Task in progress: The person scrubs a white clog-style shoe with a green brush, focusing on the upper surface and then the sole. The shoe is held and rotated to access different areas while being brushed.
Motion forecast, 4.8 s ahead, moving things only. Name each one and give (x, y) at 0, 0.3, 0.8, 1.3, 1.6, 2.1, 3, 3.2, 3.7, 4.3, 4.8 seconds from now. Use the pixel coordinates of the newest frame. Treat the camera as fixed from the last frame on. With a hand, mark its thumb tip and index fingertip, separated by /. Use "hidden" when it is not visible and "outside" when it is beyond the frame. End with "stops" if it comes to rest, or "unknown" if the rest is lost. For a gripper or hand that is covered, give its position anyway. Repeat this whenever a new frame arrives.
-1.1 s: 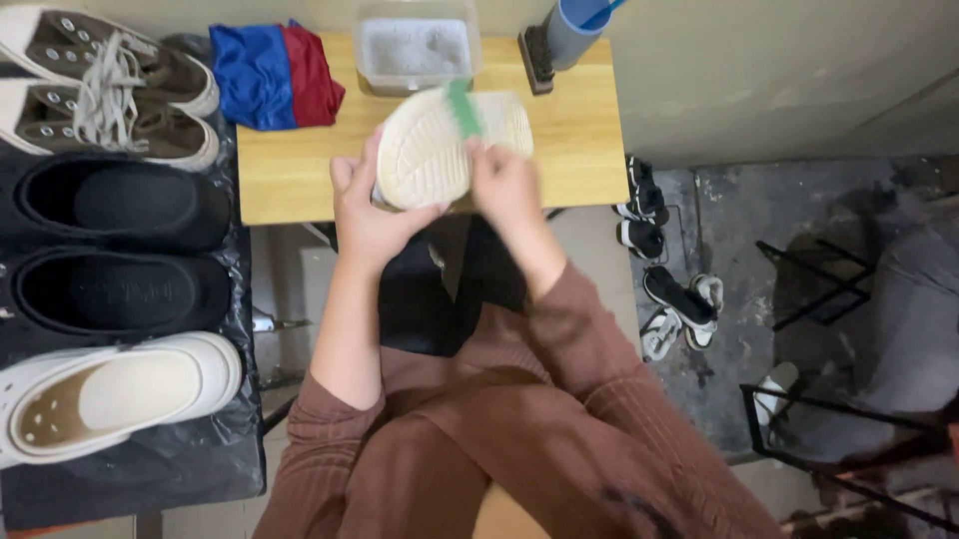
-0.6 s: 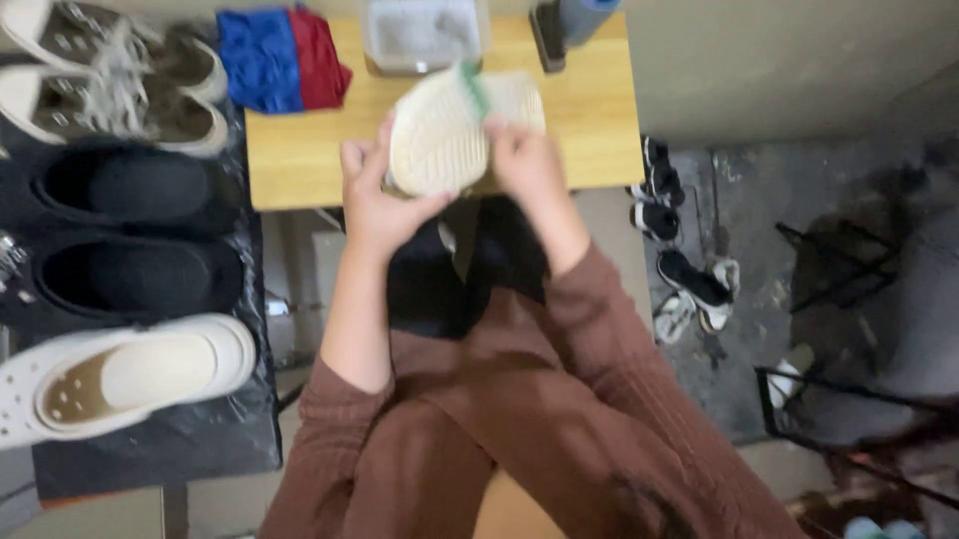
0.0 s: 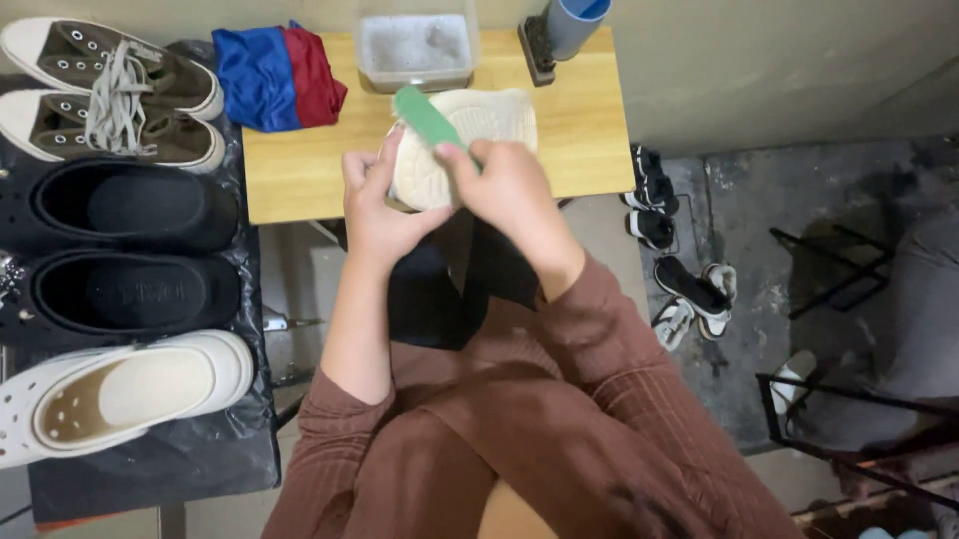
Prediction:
white clog shoe: (462, 135) (459, 129) (458, 130) (456, 128) (455, 121) (455, 120) (445, 107) (449, 109) (459, 109) (471, 80) (457, 101)
green scrub brush: (432, 123) (438, 117) (428, 136) (432, 162) (407, 144) (449, 143) (466, 164) (485, 137) (510, 99) (419, 87) (419, 132)
left hand: (451, 205)/(394, 133) (452, 201)/(395, 129) (448, 194)/(391, 126) (439, 186)/(379, 123) (436, 175)/(395, 145) (442, 172)/(389, 122) (437, 151)/(379, 113) (443, 162)/(390, 128) (485, 165)/(414, 96) (451, 112)/(434, 124) (439, 143)/(400, 122)
right hand: (442, 152)/(468, 178) (446, 152)/(476, 179) (444, 163)/(478, 173) (452, 186)/(485, 191) (424, 170)/(463, 176) (457, 166)/(490, 177) (482, 187)/(519, 193) (493, 161)/(533, 173) (518, 129)/(536, 166) (452, 129)/(456, 93) (453, 173)/(457, 151)

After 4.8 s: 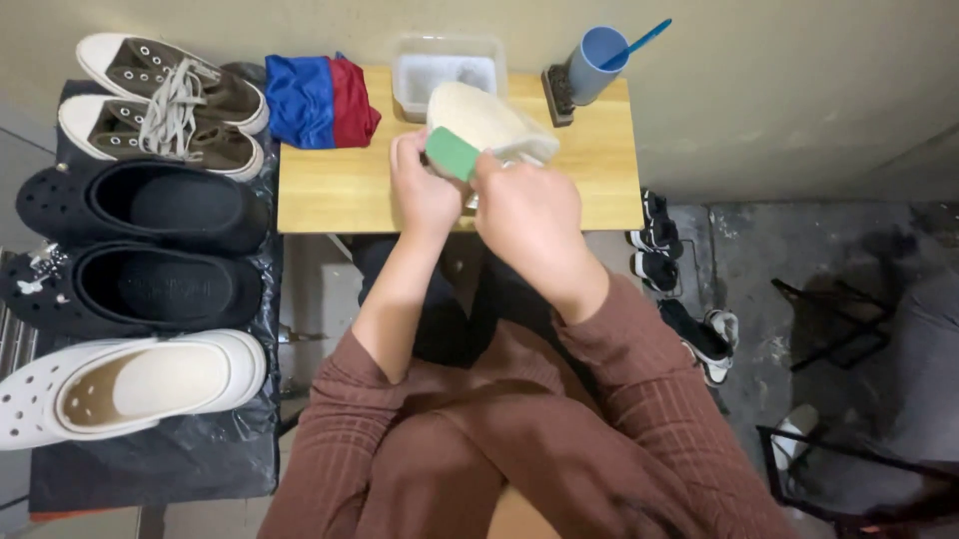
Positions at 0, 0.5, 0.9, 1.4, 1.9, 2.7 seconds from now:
white clog shoe: (489, 130) (505, 125) (497, 124) (488, 135) (484, 145) (479, 150)
green scrub brush: (456, 154) (435, 104) (439, 121) (481, 164) (538, 135) (493, 169)
left hand: (468, 167)/(434, 145) (460, 159)/(456, 147) (453, 148)/(440, 158) (480, 171)/(438, 148) (495, 180)/(442, 149) (469, 189)/(424, 175)
right hand: (483, 193)/(488, 173) (456, 130)/(454, 126) (463, 158)/(465, 138) (521, 199)/(510, 170) (540, 166)/(543, 164) (498, 198)/(497, 213)

